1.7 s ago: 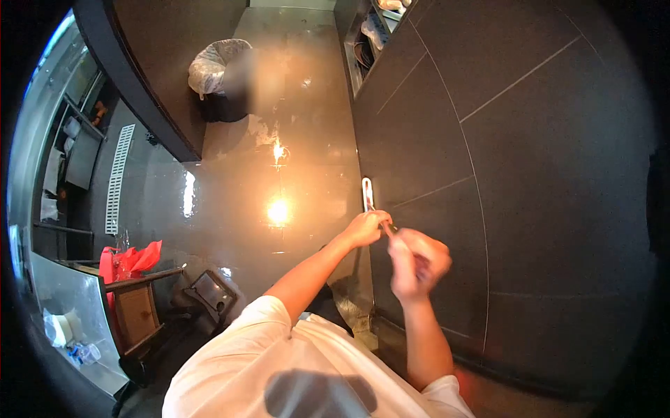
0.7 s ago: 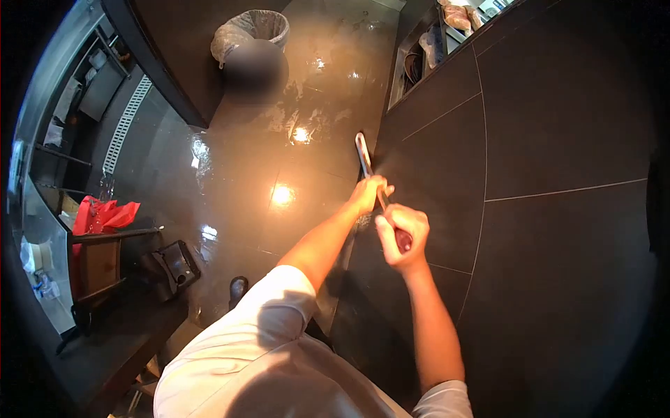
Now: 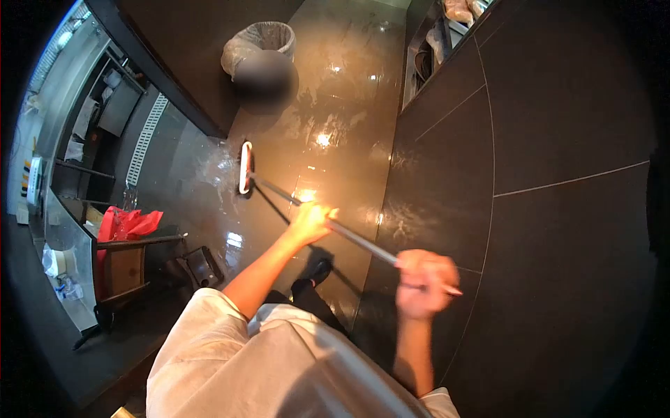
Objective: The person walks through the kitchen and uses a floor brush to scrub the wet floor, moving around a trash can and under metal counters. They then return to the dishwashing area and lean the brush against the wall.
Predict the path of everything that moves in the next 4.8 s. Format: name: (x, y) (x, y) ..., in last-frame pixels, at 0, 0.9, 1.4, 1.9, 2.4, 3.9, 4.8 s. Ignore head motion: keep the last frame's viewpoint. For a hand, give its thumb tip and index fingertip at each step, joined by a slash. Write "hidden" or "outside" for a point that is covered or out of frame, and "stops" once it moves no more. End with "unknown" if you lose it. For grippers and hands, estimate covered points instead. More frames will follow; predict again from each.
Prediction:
long-handled floor brush with white head: (292, 199) (292, 238) (292, 231) (312, 149) (182, 140) (198, 131) (183, 131)
left hand: (328, 222)/(329, 218) (328, 251)/(324, 251) (358, 242)/(370, 232) (370, 168)/(372, 162) (229, 149)/(226, 148) (237, 148)/(230, 155) (219, 151)/(210, 159)
right hand: (430, 265)/(425, 280) (357, 306)/(369, 320) (512, 325)/(500, 332) (359, 107)/(366, 130) (209, 107)/(214, 117) (268, 144)/(267, 145) (221, 128)/(218, 137)

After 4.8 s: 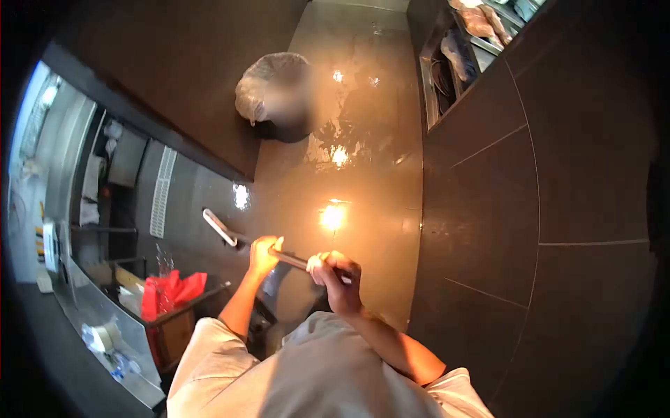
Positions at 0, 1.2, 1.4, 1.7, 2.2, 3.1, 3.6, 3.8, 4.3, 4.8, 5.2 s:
long-handled floor brush with white head: (247, 240) (503, 126) (487, 91) (484, 135) (450, 199) (322, 176) (292, 124) (352, 156) (216, 159) (224, 119) (361, 137)
left hand: (282, 239)/(274, 249) (467, 170)/(467, 172) (457, 129)/(458, 130) (446, 171)/(450, 178) (394, 220)/(391, 225) (276, 165)/(280, 166) (286, 132)/(298, 133) (335, 165)/(325, 171) (223, 156)/(230, 159) (217, 112)/(223, 122) (323, 148)/(323, 152)
right hand: (322, 265)/(321, 274) (553, 137)/(556, 149) (526, 105)/(530, 118) (516, 150)/(511, 154) (465, 174)/(448, 166) (335, 105)/(321, 94) outside (271, 88)/(264, 85) (242, 106)/(235, 100) (222, 10)/(208, 15) (263, 109)/(257, 104)

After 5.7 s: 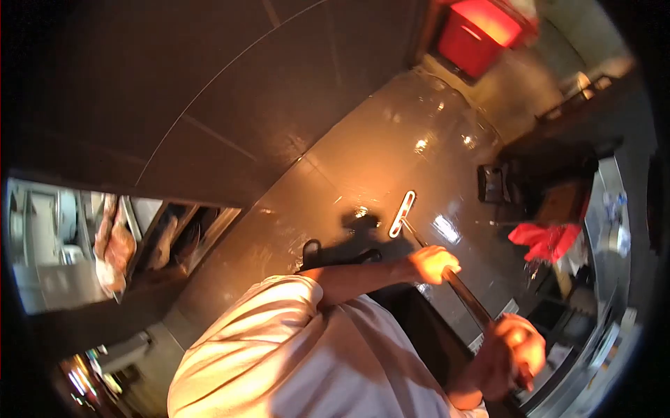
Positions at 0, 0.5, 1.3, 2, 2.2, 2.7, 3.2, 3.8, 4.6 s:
long-handled floor brush with white head: (420, 241) (229, 254) (266, 183) (332, 180) (338, 141) (455, 180) (469, 96) (415, 39) (403, 96)
left hand: (451, 274)/(448, 271) (284, 258)/(285, 254) (313, 208)/(321, 203) (349, 230)/(341, 225) (337, 179)/(340, 177) (446, 227)/(441, 225) (457, 172)/(467, 171) (411, 72)/(411, 69) (393, 163)/(399, 163)
right hand: (503, 353)/(496, 359) (282, 266)/(293, 270) (289, 218)/(290, 238) (211, 292)/(235, 305) (344, 193)/(346, 210) (483, 219)/(489, 230) (514, 65)/(519, 98) (415, 44)/(409, 46) (421, 78)/(413, 91)

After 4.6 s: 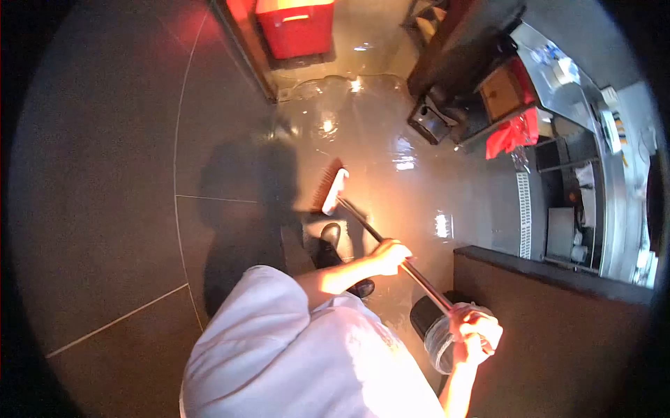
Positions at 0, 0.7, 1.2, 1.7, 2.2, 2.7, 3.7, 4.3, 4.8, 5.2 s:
long-handled floor brush with white head: (375, 234) (387, 345) (440, 323) (468, 357) (360, 345) (352, 282) (367, 239) (440, 169) (362, 88) (354, 89)
left hand: (403, 266)/(408, 261) (408, 331)/(403, 328) (451, 320)/(442, 319) (471, 358)/(459, 354) (391, 325)/(380, 328) (386, 285)/(393, 278) (388, 262)/(398, 253) (426, 204)/(420, 201) (381, 157)/(370, 154) (364, 133)/(368, 131)
right hand: (466, 332)/(462, 337) (477, 417)/outside (449, 397)/(452, 400) outside (457, 386)/(458, 387) (461, 336)/(460, 342) (501, 333)/(496, 339) (373, 195)/(377, 195) (456, 117)/(460, 154) (414, 102)/(410, 111)

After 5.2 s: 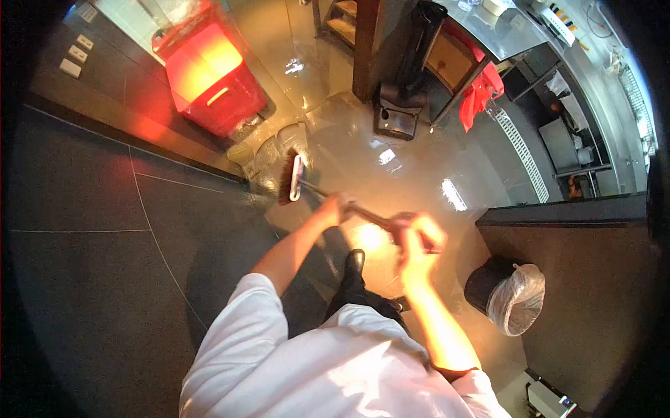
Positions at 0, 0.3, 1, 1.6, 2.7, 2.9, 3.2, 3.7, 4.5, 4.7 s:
long-handled floor brush with white head: (323, 194) (414, 198) (388, 162) (482, 147) (533, 141) (530, 150) (535, 154) (355, 133) (254, 190) (280, 219)
left hand: (352, 211)/(354, 207) (432, 218)/(424, 218) (392, 193)/(382, 192) (475, 191)/(467, 190) (496, 180)/(493, 173) (494, 172)/(490, 170) (505, 163)/(503, 158) (268, 158)/(286, 156) (246, 167)/(245, 171) (268, 202)/(270, 204)
right hand: (401, 221)/(401, 236) (430, 249)/(438, 264) (467, 221)/(471, 234) (554, 194)/(556, 204) (565, 124)/(574, 137) (544, 124)/(551, 131) (498, 111)/(502, 119) outside (198, 124)/(189, 111) (238, 131)/(220, 124)

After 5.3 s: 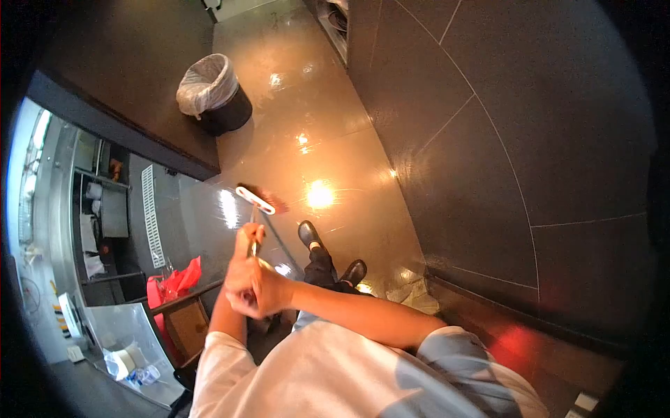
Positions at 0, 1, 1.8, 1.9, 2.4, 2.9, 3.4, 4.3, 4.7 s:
long-handled floor brush with white head: (253, 218) (421, 302) (232, 271) (214, 267) (249, 305) (297, 317) (216, 272) (412, 243) (367, 139)
left hand: (261, 226)/(260, 234) (436, 329)/(432, 323) (285, 258)/(284, 261) (257, 260)/(253, 265) (310, 311)/(318, 300) (352, 328)/(363, 324) (257, 269)/(252, 272) (427, 280)/(431, 278) (372, 169)/(369, 172)
right hand: (233, 299)/(247, 296) (469, 343)/(472, 360) (217, 321)/(237, 324) (204, 321)/(219, 326) outside (310, 402)/(322, 410) (241, 318)/(253, 327) (462, 290)/(467, 316) (368, 174)/(391, 181)

